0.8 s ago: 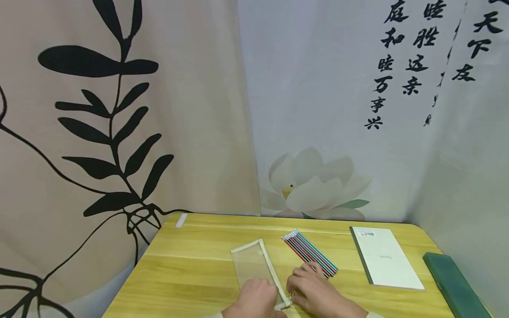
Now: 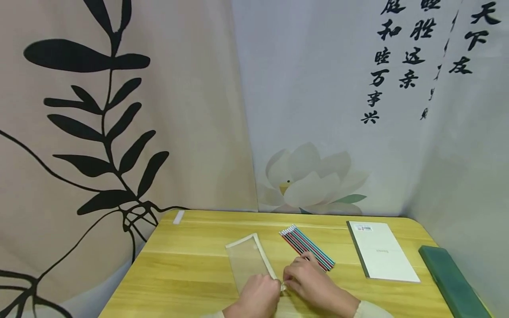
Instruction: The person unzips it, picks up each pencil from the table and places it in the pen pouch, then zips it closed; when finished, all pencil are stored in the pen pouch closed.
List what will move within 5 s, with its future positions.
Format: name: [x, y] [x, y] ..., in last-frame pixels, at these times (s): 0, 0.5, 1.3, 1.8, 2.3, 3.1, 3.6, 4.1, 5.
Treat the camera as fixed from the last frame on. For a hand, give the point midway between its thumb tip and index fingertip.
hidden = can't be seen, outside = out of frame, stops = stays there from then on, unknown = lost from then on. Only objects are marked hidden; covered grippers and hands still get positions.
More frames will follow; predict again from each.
translucent mesh pen pouch: [254, 269] [257, 272] [271, 283] [266, 280] [265, 279] [262, 277] [266, 290] [265, 293] [258, 289]
left hand: [269, 295] [270, 294] [291, 314] [288, 305] [282, 296] [282, 308] [268, 282] [267, 282] [257, 275]
right hand: [280, 283] [277, 272] [266, 247] [260, 244] [273, 256] [271, 266] [265, 268] [263, 269] [266, 274]

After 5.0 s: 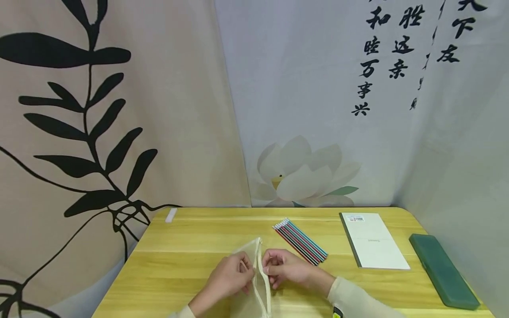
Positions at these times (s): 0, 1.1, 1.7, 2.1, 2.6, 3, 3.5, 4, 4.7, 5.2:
left hand: [250, 271] [233, 269] [240, 269] [237, 268] [239, 268] [242, 268] [243, 271] [243, 272] stops
right hand: [259, 270] [273, 260] [263, 264] [262, 264] [265, 258] [284, 239] [301, 226] [304, 234] stops

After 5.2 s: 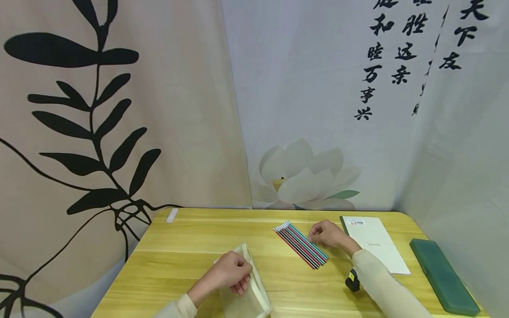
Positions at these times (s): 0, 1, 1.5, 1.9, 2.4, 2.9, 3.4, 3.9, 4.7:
translucent mesh pen pouch: [244, 287] [244, 288] [243, 289] [243, 288] [244, 287] [247, 289] [257, 290] stops
blue striped pencil: [308, 239] [313, 240] [313, 239] [305, 229] [280, 259] [272, 278] [269, 284] hidden hidden
right hand: [305, 239] [306, 239] [306, 235] [297, 224] [271, 254] [261, 270] [255, 269] [254, 272] [280, 236]

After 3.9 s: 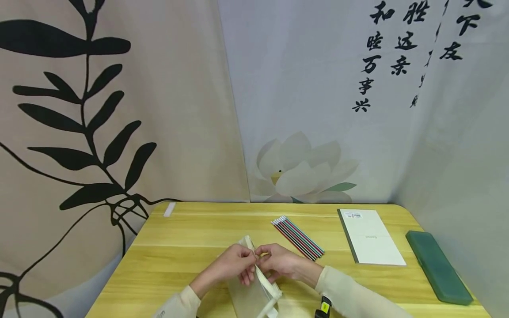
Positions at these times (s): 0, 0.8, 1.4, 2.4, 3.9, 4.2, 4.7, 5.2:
translucent mesh pen pouch: [254, 283] [254, 281] [254, 283] [255, 282] [247, 267] stops
blue striped pencil: [305, 234] [305, 234] [305, 234] [305, 234] [306, 231] [306, 230] [310, 229] [295, 240]
left hand: [251, 266] [248, 265] [248, 266] [249, 268] [242, 253] [243, 252] [244, 250] [248, 251]
right hand: [251, 266] [277, 230] [296, 220] [295, 229] [296, 225] [296, 225] [298, 220] [282, 230]

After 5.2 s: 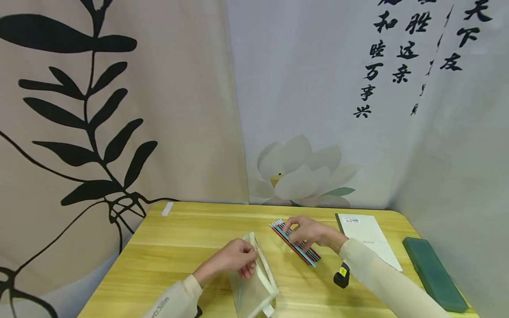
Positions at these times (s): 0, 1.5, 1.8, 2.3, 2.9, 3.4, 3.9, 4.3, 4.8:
blue striped pencil: [297, 247] [268, 272] hidden hidden hidden hidden hidden hidden hidden
right hand: [283, 238] [256, 255] [258, 258] [269, 243] [289, 225] [293, 227] [292, 231] stops

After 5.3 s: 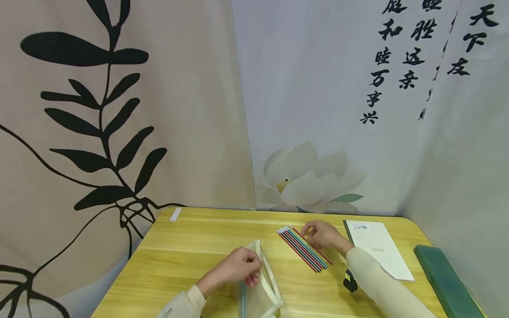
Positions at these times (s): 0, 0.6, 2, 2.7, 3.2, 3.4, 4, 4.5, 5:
red striped pencil: [312, 245] [315, 245] [315, 244] [313, 242] [289, 261] [283, 273] [275, 281] hidden hidden
right hand: [301, 238] [302, 238] [301, 236] [300, 230] [276, 250] [270, 261] [261, 260] stops

